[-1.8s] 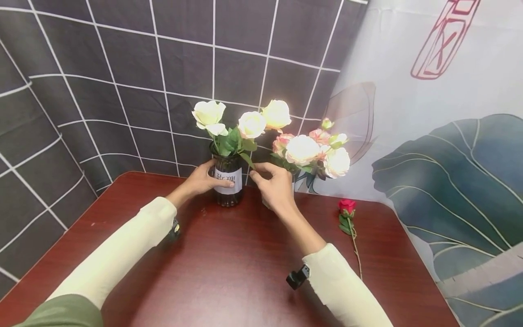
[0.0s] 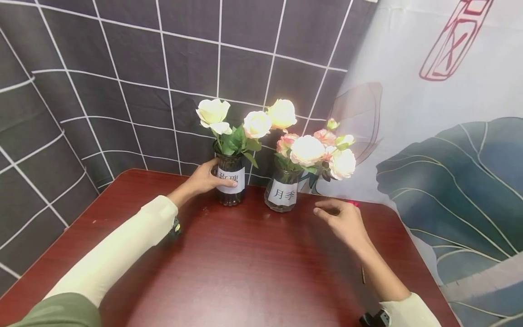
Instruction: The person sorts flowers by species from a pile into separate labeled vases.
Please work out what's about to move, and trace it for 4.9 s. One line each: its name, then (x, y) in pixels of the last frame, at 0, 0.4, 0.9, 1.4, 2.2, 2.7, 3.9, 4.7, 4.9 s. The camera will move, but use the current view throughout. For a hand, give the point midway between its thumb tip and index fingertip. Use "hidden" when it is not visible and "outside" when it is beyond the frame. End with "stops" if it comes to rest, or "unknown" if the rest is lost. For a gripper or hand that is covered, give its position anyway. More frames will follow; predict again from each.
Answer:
red rose: (355, 225) (355, 225) (355, 225) (352, 226) (349, 224) (337, 219) (285, 200) (258, 150) (255, 136)
right hand: (319, 208) (336, 213) (353, 227) (359, 237) (358, 240) (349, 235) (297, 214) (263, 170) (256, 157)

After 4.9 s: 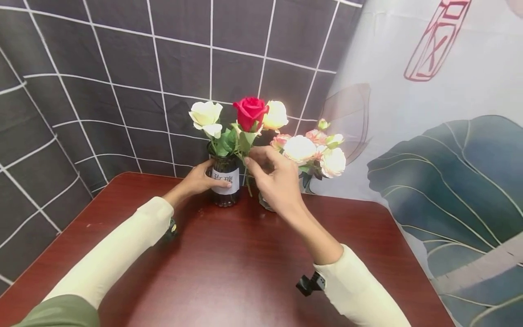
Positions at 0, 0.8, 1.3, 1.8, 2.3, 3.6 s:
red rose: (248, 136) (250, 102) (240, 108) (228, 123) (221, 134) (218, 146)
right hand: (249, 157) (241, 120) (233, 126) (228, 141) (228, 152) unknown

